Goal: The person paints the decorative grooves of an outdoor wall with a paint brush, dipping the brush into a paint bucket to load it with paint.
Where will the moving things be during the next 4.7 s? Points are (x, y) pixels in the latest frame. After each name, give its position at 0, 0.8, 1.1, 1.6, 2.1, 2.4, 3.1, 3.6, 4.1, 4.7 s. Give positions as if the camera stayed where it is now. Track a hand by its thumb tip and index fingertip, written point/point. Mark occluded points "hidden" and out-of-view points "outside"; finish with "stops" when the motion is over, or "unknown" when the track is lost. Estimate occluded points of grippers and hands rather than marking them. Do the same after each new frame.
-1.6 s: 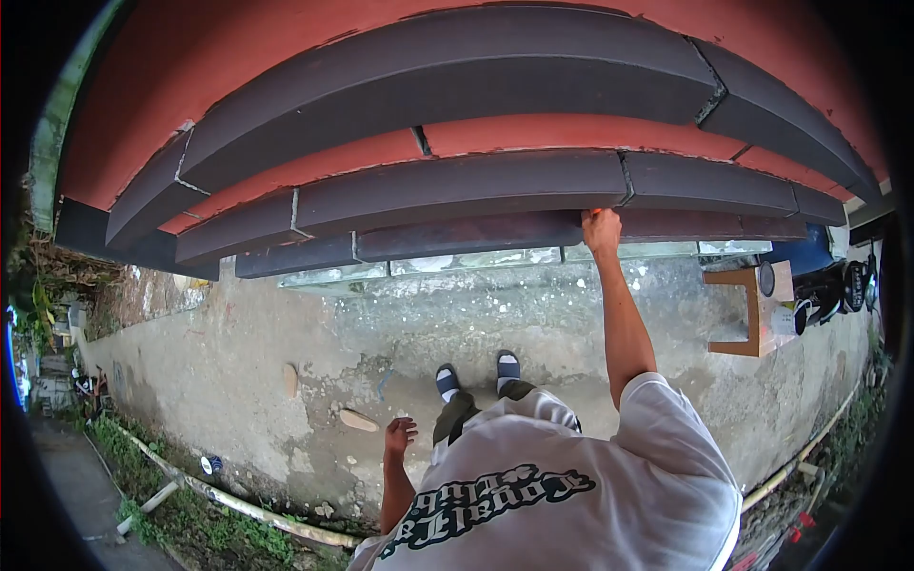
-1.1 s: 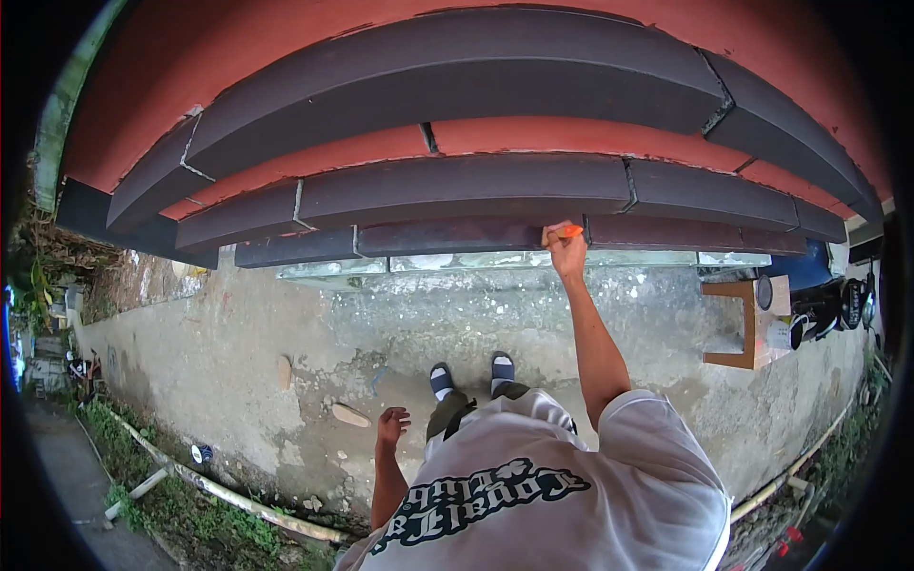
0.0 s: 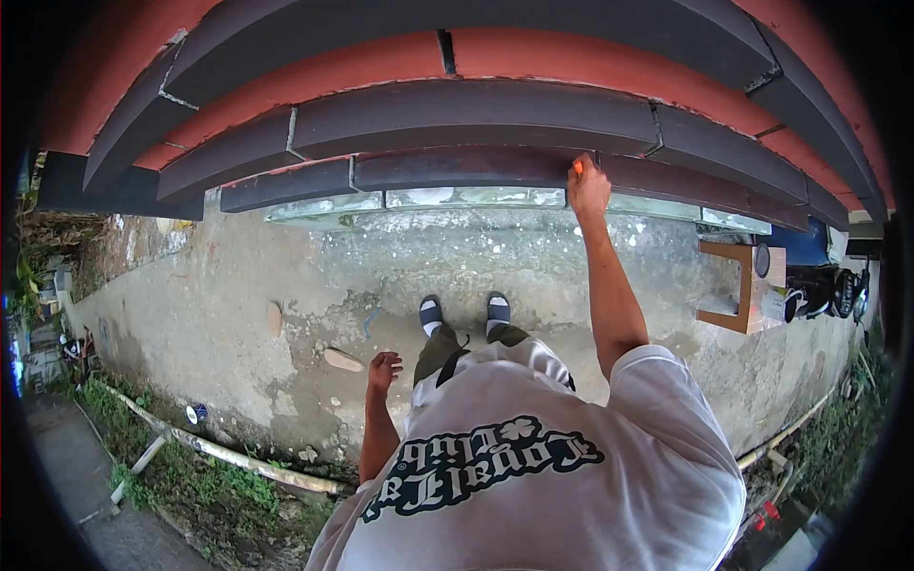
orange-handled paint brush: (578, 168) (554, 167) (529, 166) (506, 152) (552, 155) (442, 154) (424, 154) (455, 150) (369, 159) (340, 164)
left hand: (391, 356)/(397, 354) (369, 354)/(375, 351) (366, 350)/(372, 347) (364, 362)/(371, 359) (357, 368)/(364, 365) (360, 368)/(368, 366) (356, 361)/(363, 360) (352, 369)/(358, 369) (338, 377)/(345, 377) (337, 382)/(344, 382)
right hand: (574, 170)/(580, 164) (555, 168)/(557, 162) (521, 164)/(523, 161) (499, 151)/(506, 147) (550, 145)/(557, 148) (433, 156)/(438, 150) (420, 156)/(426, 151) (448, 149)/(459, 145) (363, 155)/(368, 151) (335, 165)/(341, 161)

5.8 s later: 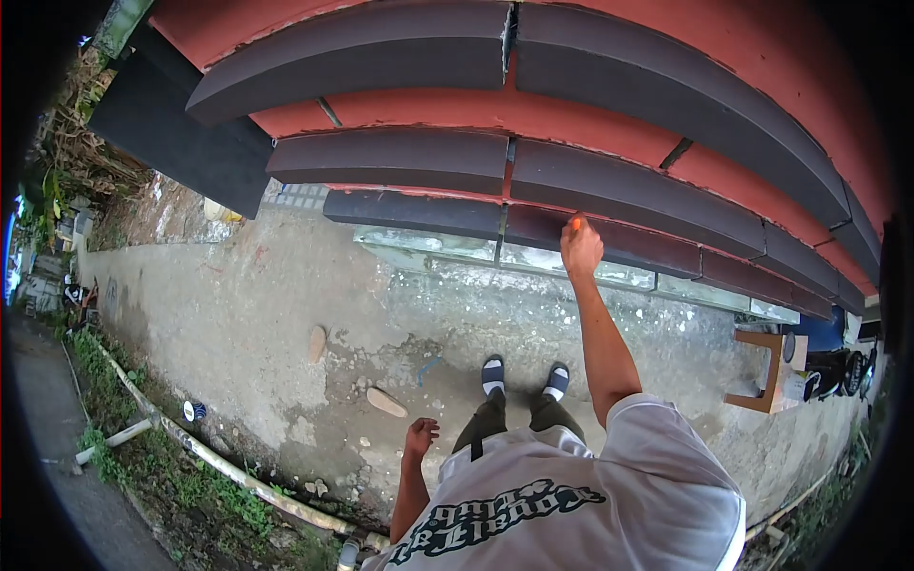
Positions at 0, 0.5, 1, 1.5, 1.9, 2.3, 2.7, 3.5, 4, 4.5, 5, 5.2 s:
orange-handled paint brush: (574, 226) (577, 236) (562, 246) (605, 249) (665, 248) (626, 234) (680, 250) (668, 265) (729, 267) (644, 244) (674, 251) (620, 236)
left hand: (431, 422)/(437, 422) (439, 424)/(445, 425) (428, 420)/(434, 422) (438, 412)/(442, 414) (456, 412)/(459, 414) (484, 409)/(486, 410) (496, 408)/(499, 410) (518, 407)/(520, 409) (514, 403)/(516, 403) (511, 409)/(513, 408) (484, 413)/(489, 415) (466, 408)/(472, 410)
right hand: (569, 228)/(573, 222) (570, 236)/(572, 235) (557, 239)/(560, 243) (600, 245)/(602, 245) (663, 246)/(664, 247) (623, 232)/(622, 233) (677, 253)/(681, 248) (668, 268)/(673, 260) (723, 267)/(725, 265) (639, 242)/(639, 241) (673, 256)/(678, 246) (617, 240)/(621, 233)

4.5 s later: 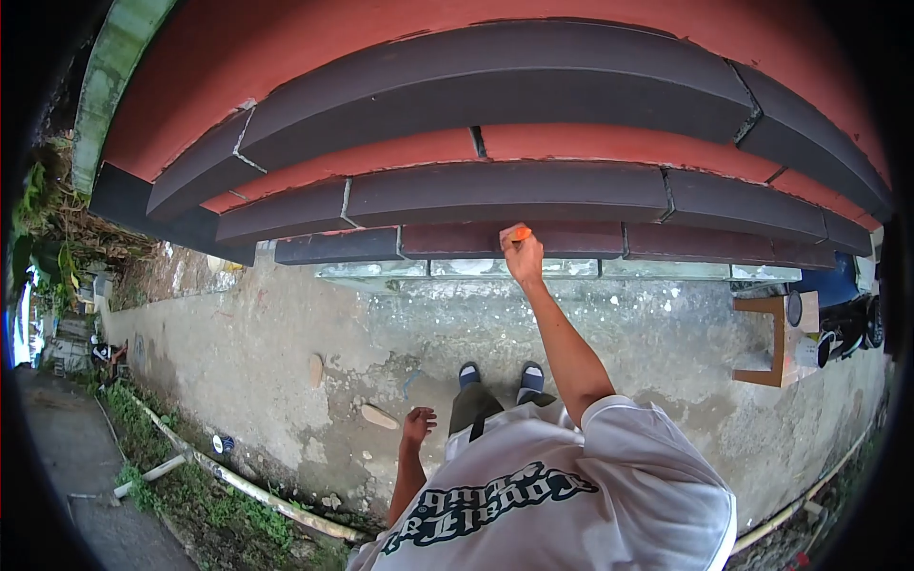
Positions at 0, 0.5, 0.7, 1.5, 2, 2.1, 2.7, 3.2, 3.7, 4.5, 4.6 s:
orange-handled paint brush: (514, 236) (555, 234) (485, 235) (418, 238) (399, 239) (401, 241) (392, 237) (417, 228) (427, 230) (567, 229) (583, 231)
left hand: (427, 412)/(432, 411) (409, 416)/(417, 418) (392, 412)/(400, 414) (356, 396)/(364, 398) (355, 409)/(363, 411) (353, 407)/(361, 410) (350, 417)/(357, 419) (347, 418)/(355, 419) (359, 416)/(367, 417) (391, 398)/(397, 400) (397, 399)/(404, 400)
right hand: (506, 236)/(507, 234) (555, 241)/(559, 229) (481, 239)/(485, 231) (411, 236)/(415, 236) (393, 238)/(396, 237) (393, 242)/(397, 241) (386, 239)/(390, 239) (414, 225)/(422, 223) (426, 223)/(430, 227) (567, 216)/(566, 224) (584, 220)/(585, 224)

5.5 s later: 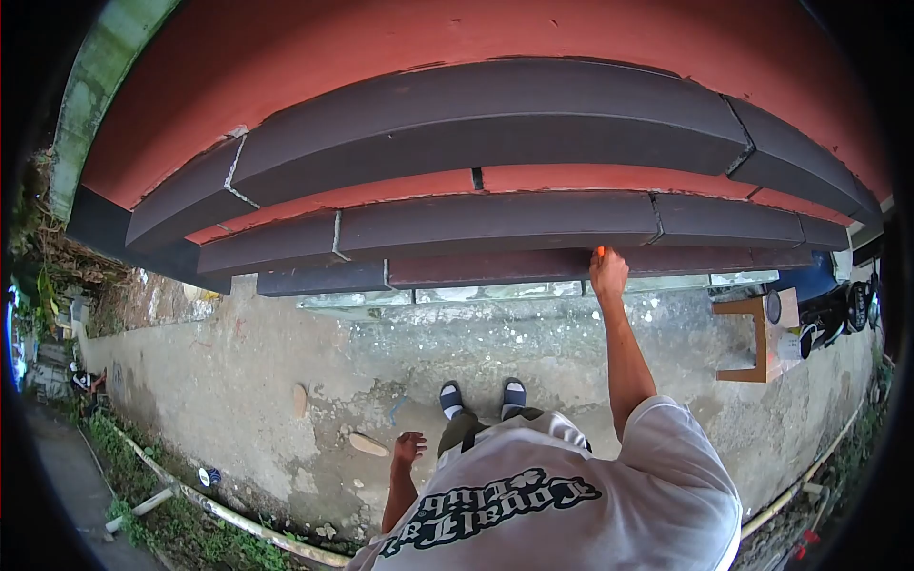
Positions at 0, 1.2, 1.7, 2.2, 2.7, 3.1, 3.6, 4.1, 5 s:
orange-handled paint brush: (598, 253) (382, 273) (444, 271) (564, 257) (621, 253) (595, 254) (555, 255) (497, 257) (404, 262)
left hand: (416, 434)/(422, 434) (368, 458)/(376, 458) (354, 436)/(362, 437) (384, 432)/(390, 431) (409, 431)/(414, 432) (409, 439)/(415, 440) (401, 440)/(408, 441) (382, 439)/(388, 441) (350, 443)/(357, 445)
right hand: (596, 252)/(602, 248) (374, 273)/(377, 273) (437, 269)/(439, 269) (554, 257)/(558, 255) (619, 252)/(623, 249) (595, 247)/(601, 241) (556, 249)/(560, 244) (497, 249)/(501, 246) (401, 256)/(411, 252)

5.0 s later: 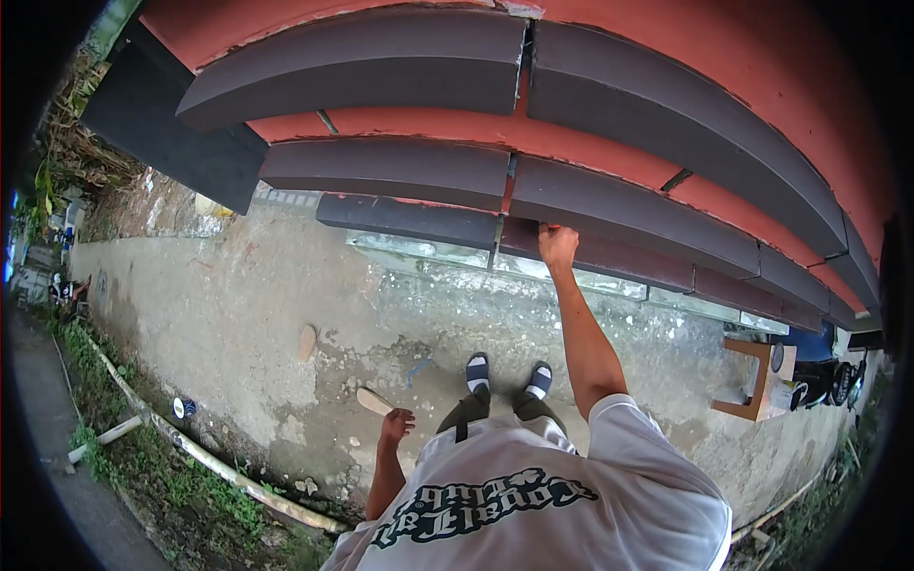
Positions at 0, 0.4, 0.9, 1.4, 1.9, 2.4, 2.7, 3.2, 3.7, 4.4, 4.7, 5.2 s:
orange-handled paint brush: (544, 228) (514, 224) (540, 228) (607, 245) (673, 265) (718, 279) (729, 286) (701, 275) (654, 262) (551, 242) (524, 238) (583, 249)
left hand: (405, 411)/(411, 413) (396, 424)/(403, 424) (394, 414)/(400, 416) (430, 403)/(434, 405) (474, 397)/(476, 398) (503, 399)/(504, 399) (509, 404)/(510, 404) (494, 405)/(497, 407) (469, 406)/(472, 407) (432, 418)/(439, 421) (425, 417)/(432, 420) (428, 398)/(434, 401)
right hand: (544, 222)/(553, 220) (515, 214)/(523, 212) (545, 223)/(551, 223) (612, 240)/(618, 238) (677, 259)/(676, 262) (719, 273)/(719, 275) (727, 280)/(725, 281) (698, 273)/(700, 270) (649, 260)/(650, 259) (541, 237)/(545, 238) (516, 231)/(520, 236) (577, 245)/(577, 247)

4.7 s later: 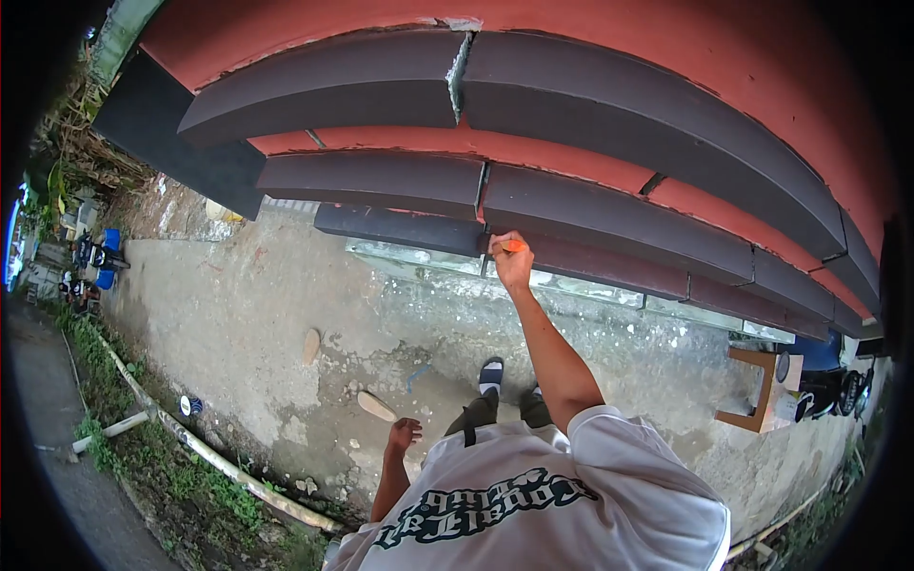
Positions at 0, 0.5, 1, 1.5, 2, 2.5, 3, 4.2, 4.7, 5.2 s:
orange-handled paint brush: (504, 246) (564, 256) (634, 269) (686, 284) (711, 291) (674, 277) (600, 256) (532, 241) (548, 248) (486, 234)
left hand: (412, 419)/(419, 423) (415, 400)/(421, 404) (434, 390)/(437, 393) (457, 393)/(459, 394) (482, 386)/(482, 387) (489, 390)/(490, 391) (467, 393)/(470, 394) (418, 402)/(425, 406) (416, 404)/(423, 406) (384, 398)/(392, 401)
right hand: (496, 238)/(501, 244) (557, 251)/(558, 254) (627, 267)/(629, 266) (681, 279)/(684, 279) (708, 286)/(708, 286) (675, 273)/(679, 269) (602, 257)/(606, 251) (524, 233)/(527, 232) (545, 247)/(547, 241) (483, 233)/(486, 226)

